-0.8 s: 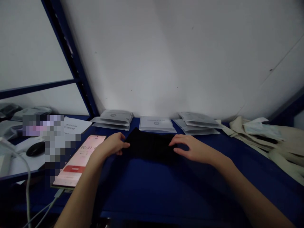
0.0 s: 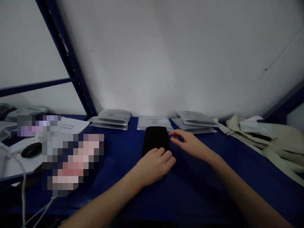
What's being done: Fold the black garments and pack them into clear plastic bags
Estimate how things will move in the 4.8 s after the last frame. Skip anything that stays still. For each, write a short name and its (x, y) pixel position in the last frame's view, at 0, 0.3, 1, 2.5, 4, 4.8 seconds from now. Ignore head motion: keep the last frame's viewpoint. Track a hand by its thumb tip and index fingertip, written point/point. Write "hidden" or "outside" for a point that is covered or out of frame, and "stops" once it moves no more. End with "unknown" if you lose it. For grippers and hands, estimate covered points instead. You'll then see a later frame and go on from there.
black garment: (156, 142) (157, 142) (159, 145) (161, 144) (153, 136) (161, 136)
left hand: (165, 162)/(168, 163) (170, 168)/(170, 167) (158, 150)/(154, 157) (150, 145)/(150, 137) (154, 143)/(150, 133) (141, 135)/(146, 131)
right hand: (172, 139)/(168, 136) (169, 137)/(167, 126) (171, 145)/(174, 146) (171, 136)/(172, 138) (156, 133)/(156, 127) (155, 144)/(153, 130)

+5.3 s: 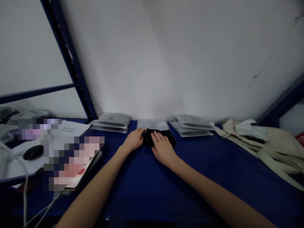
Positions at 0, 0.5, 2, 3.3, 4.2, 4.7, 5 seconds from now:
black garment: (159, 138) (159, 138) (151, 133) (153, 133) hidden hidden hidden
left hand: (140, 137)/(146, 132) (142, 138)/(147, 129) (144, 134)/(144, 127) (145, 131)/(147, 132) (142, 133)/(143, 130) (140, 134)/(140, 132) (142, 135)/(140, 132)
right hand: (155, 146)/(151, 134) (154, 146)/(150, 133) (146, 140)/(144, 128) (148, 142)/(143, 134) (147, 132)/(146, 125) (151, 139)/(149, 138) (152, 139)/(151, 133)

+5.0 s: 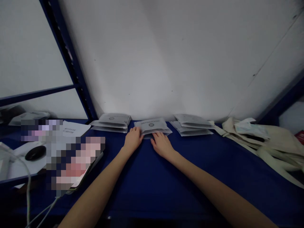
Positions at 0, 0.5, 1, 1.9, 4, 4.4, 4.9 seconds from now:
translucent plastic bag: (152, 127) (152, 126) (154, 127) (152, 125) (191, 116) stops
left hand: (143, 135)/(140, 132) (140, 133)/(138, 137) (148, 136)/(146, 140) (137, 129)/(133, 131) (126, 128)/(124, 124) (127, 130)/(127, 125) (131, 128)/(133, 124)
right hand: (152, 139)/(151, 133) (150, 141)/(149, 135) (147, 134)/(146, 142) (171, 124)/(171, 127) (210, 118)/(207, 118) (175, 122)/(176, 124) (160, 134)/(160, 137)

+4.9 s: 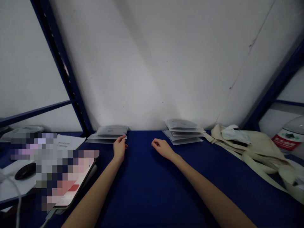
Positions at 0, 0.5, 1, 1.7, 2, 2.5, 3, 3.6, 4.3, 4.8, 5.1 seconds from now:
translucent plastic bag: (112, 130) (137, 135) (143, 134) (147, 133) (148, 134) (148, 134) (146, 136) (146, 136) (146, 137) stops
black garment: hidden hidden hidden hidden hidden hidden (145, 141) (144, 140) (143, 155) (151, 174) (152, 174)
left hand: (125, 140)/(126, 136) (153, 143)/(156, 138) (160, 139)/(160, 137) (142, 139)/(139, 137) (135, 140)/(131, 138) (132, 138)/(129, 137) (136, 142)/(134, 142) (136, 141)/(135, 141) (134, 140)/(133, 142) (140, 139)/(137, 138) (153, 160)/(153, 152)
right hand: (153, 144)/(153, 147) (154, 138)/(154, 143) (159, 139)/(161, 141) (161, 137)/(163, 139) (165, 136)/(166, 138) (164, 136)/(166, 138) (155, 142)/(152, 143) (149, 145)/(147, 144) (155, 153)/(154, 149) (154, 156)/(144, 153) (161, 152)/(161, 153)

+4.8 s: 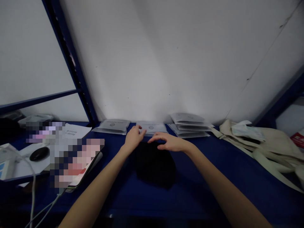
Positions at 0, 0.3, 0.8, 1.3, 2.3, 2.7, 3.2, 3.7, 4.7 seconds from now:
black garment: (155, 163) (156, 164) (154, 164) (152, 147) (162, 151) (166, 160) (160, 175) (157, 175) (155, 167)
left hand: (145, 130)/(142, 129) (158, 151)/(158, 143) (150, 143)/(152, 142) (131, 128)/(134, 127) (128, 139)/(126, 146) (144, 145)/(147, 147) (140, 140)/(133, 137) (134, 143)/(131, 142) (130, 139)/(126, 138)
right hand: (159, 147)/(149, 144) (166, 143)/(166, 144) (161, 155)/(159, 153) (163, 140)/(165, 141) (203, 142)/(195, 143) (171, 143)/(169, 144) (187, 156)/(190, 168) (172, 156)/(180, 158) (183, 153)/(184, 154)

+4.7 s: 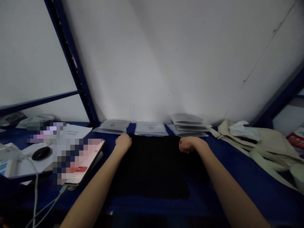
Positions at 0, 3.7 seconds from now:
black garment: (155, 166) (162, 181)
left hand: (130, 139)/(126, 138) (113, 199)/(116, 195)
right hand: (182, 152)/(183, 153) (201, 196)/(197, 191)

